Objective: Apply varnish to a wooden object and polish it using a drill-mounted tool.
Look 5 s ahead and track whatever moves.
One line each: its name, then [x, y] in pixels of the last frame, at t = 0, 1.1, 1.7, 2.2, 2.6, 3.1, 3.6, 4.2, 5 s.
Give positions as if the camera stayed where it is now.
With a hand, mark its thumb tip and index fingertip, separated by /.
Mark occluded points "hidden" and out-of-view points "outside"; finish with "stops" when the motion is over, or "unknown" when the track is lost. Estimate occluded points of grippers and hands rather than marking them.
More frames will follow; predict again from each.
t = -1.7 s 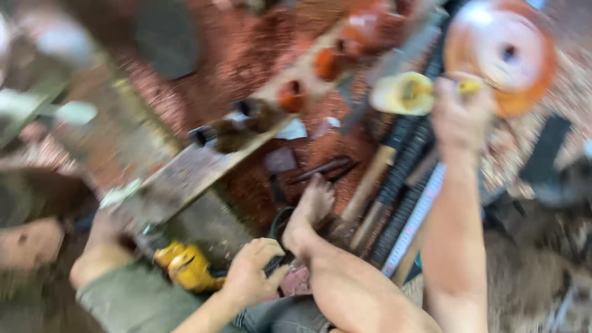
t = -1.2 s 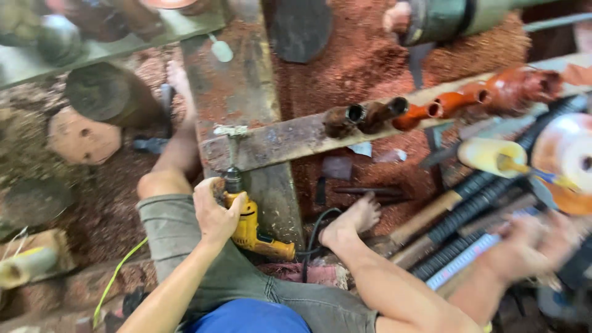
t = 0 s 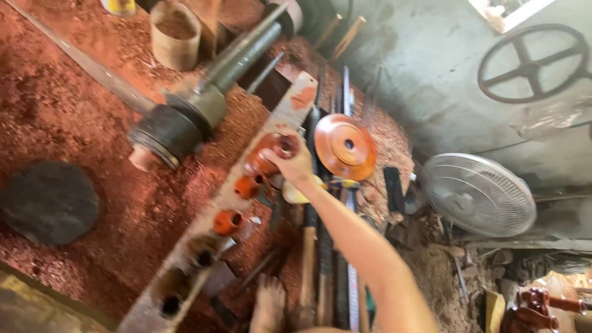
large carved red-brown wooden vase: [272, 154] outside outside outside stops
small orange wooden vase: [248, 186] [248, 186] [248, 186] [248, 186] [265, 194] [312, 128] [312, 130] [315, 113] [315, 113]
small orange wooden vase: [228, 222] [228, 222] [228, 222] [228, 222] [228, 222] [256, 223] [292, 154] [290, 140] [290, 140]
small dark brown wooden vase: [201, 252] [201, 252] [201, 252] [201, 252] [201, 252] [201, 252] [201, 252] [201, 252] [268, 213]
small dark brown wooden vase: [170, 291] [170, 291] [170, 291] [170, 291] [170, 291] [170, 291] [170, 291] [170, 291] [217, 287]
right hand: [265, 155]/[280, 136] outside outside [288, 237]/[291, 210] [253, 208]/[265, 177] [300, 145]/[306, 123] [299, 148]/[304, 124] [315, 222]/[316, 207] [262, 236]/[266, 202]

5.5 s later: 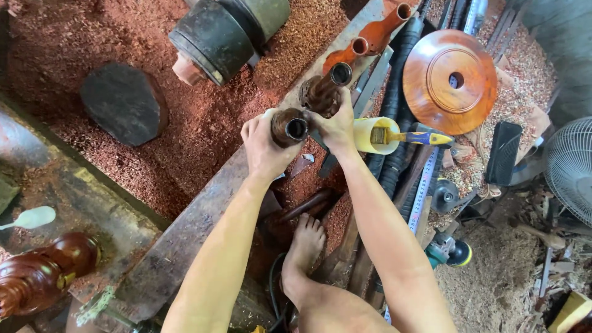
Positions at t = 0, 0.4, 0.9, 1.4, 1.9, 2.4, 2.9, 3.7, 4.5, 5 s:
small dark brown wooden vase: [324, 90] [321, 76] [358, 12] stops
small dark brown wooden vase: [288, 127] [292, 119] [322, 62] stops
small white plastic glue bottle: [34, 217] [34, 217] [34, 217] [34, 217] [34, 217] [34, 217] [34, 217] [34, 217] [46, 195] [14, 211]
left hand: [301, 141]/[281, 110] [291, 139]/[262, 102] [121, 324]/[86, 328] outside outside outside outside outside outside outside
right hand: [304, 111]/[328, 82] [317, 108]/[326, 78] [273, 227]/[272, 221] [294, 282]/[291, 261] outside outside outside outside [47, 204]/[35, 194] outside/[3, 194]

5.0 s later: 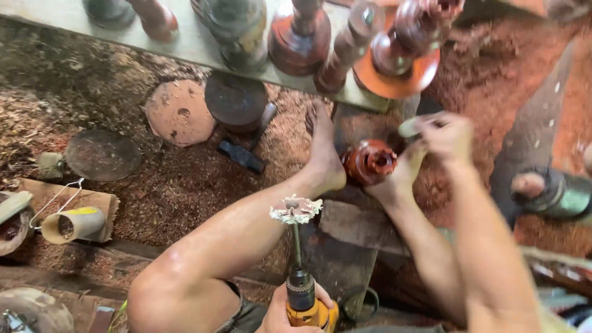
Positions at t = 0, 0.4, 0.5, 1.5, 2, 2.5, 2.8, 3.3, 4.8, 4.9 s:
large carved red-brown wooden vase: [369, 163] [369, 163] [369, 163] [369, 163] [375, 124] [382, 148] [354, 146] [354, 146] [373, 150] [376, 154]
yellow drill with buffing wheel: [309, 314] [279, 292] [284, 287] [281, 305] [301, 283] [329, 234] [325, 234] [343, 257] [293, 283] [297, 280]
small white plastic glue bottle: [411, 128] [529, 220] [515, 229] [498, 235] stops
long wooden plank: [462, 252] [462, 252] [462, 252] [462, 252] [462, 252] [462, 252] [447, 214] [451, 224] [466, 232] [466, 232]
left hand: [321, 330]/[323, 302] [340, 93]/[370, 116] [346, 92]/[381, 114] [374, 97]/[395, 107] [367, 74]/[374, 91] [370, 78]/[357, 82] [411, 103]/[403, 108] [439, 102]/[433, 110] [379, 114]/[403, 139] [372, 111]/[394, 128]
right hand: [422, 122]/[424, 122] [553, 222]/[552, 225] [538, 231]/[536, 234] [555, 288]/outside [362, 146]/[395, 101] [365, 163]/[404, 128] [339, 205]/[360, 172] [355, 211]/[360, 185] [349, 165]/[386, 138] [351, 170]/[387, 142]

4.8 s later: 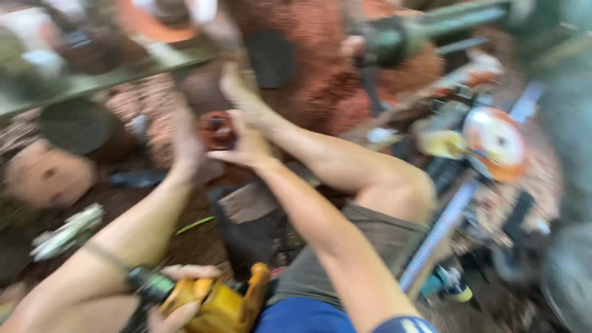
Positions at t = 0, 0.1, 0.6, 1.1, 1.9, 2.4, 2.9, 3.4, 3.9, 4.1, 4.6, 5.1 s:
large carved red-brown wooden vase: [217, 130] [221, 132] [213, 134] [213, 134] [213, 134] [213, 134] [213, 134] [213, 134] [213, 134] [208, 133] [201, 130] [201, 130]
yellow drill with buffing wheel: [205, 303] [211, 297] [266, 256] [273, 215] [281, 223] [269, 226] [270, 228] [274, 227] [211, 249] [218, 257] [250, 228] [271, 225]
left hand: [173, 101]/[225, 106] [169, 102]/[211, 101] [169, 95]/[179, 108] [268, 204]/[275, 188] [269, 213]/[278, 198] [258, 216]/[271, 199] [261, 217]/[270, 200] [267, 218]/[280, 202] [195, 256]/[197, 228] [210, 263]/[211, 236] [245, 224]/[255, 203] [257, 209]/[265, 191]
right hand: [211, 156]/[226, 111] [216, 159]/[227, 114] [222, 100]/[236, 84] [216, 84]/[214, 82] [221, 96]/[219, 84] [221, 100]/[222, 85] [217, 104]/[223, 83] [211, 108]/[221, 80] [239, 154]/[208, 110] [225, 146]/[204, 120] [242, 167]/[251, 137] [287, 255]/[293, 215]

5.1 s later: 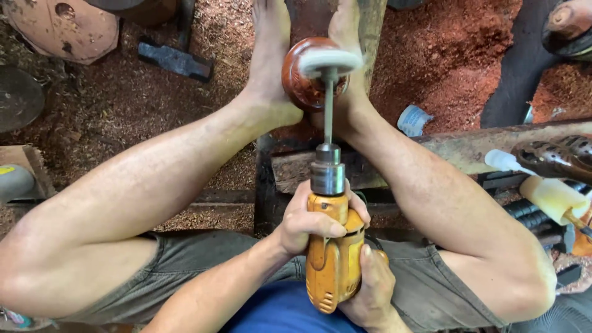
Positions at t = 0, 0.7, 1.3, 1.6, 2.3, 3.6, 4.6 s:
yellow drill with buffing wheel: [333, 242] [335, 247] [332, 252] [325, 247] [298, 257] [310, 253] [309, 251]
left hand: [334, 229]/[349, 199] [335, 236]/[357, 215] [333, 242]/[348, 214] [326, 243]/[342, 209] [285, 258]/[296, 209] [307, 240]/[327, 209] [305, 240]/[326, 208]
right hand: [325, 267]/[369, 250] [325, 272]/[361, 255] [333, 271]/[358, 255] [318, 273]/[360, 252] [343, 268]/[348, 183] [308, 284]/[348, 261] [313, 280]/[346, 258]

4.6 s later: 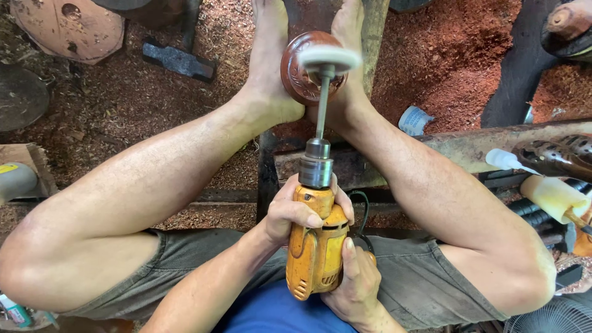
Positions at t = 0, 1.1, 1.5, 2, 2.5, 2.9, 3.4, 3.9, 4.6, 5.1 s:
large carved red-brown wooden vase: [314, 68] [314, 68] [313, 71] [294, 69] stops
yellow drill with buffing wheel: [316, 236] [266, 265] [270, 267] [296, 254] [318, 237] [319, 239] [324, 240] [335, 232] [350, 231] [351, 249]
left hand: [314, 221]/[334, 192] [241, 270]/[260, 214] [256, 262]/[273, 217] [289, 253]/[308, 212] [309, 220]/[332, 193] [308, 223]/[330, 195] [309, 231]/[331, 201] [335, 212]/[330, 180] [344, 213]/[339, 181] [338, 227]/[332, 191]
right hand: [319, 268]/[353, 241] [329, 160]/[349, 83] [305, 89]/[329, 67] [313, 179]/[345, 131] [327, 276]/[355, 242] [331, 277]/[356, 241] [342, 277]/[359, 239] [369, 267]/[365, 234] [397, 279]/[379, 237] [393, 284]/[379, 246]

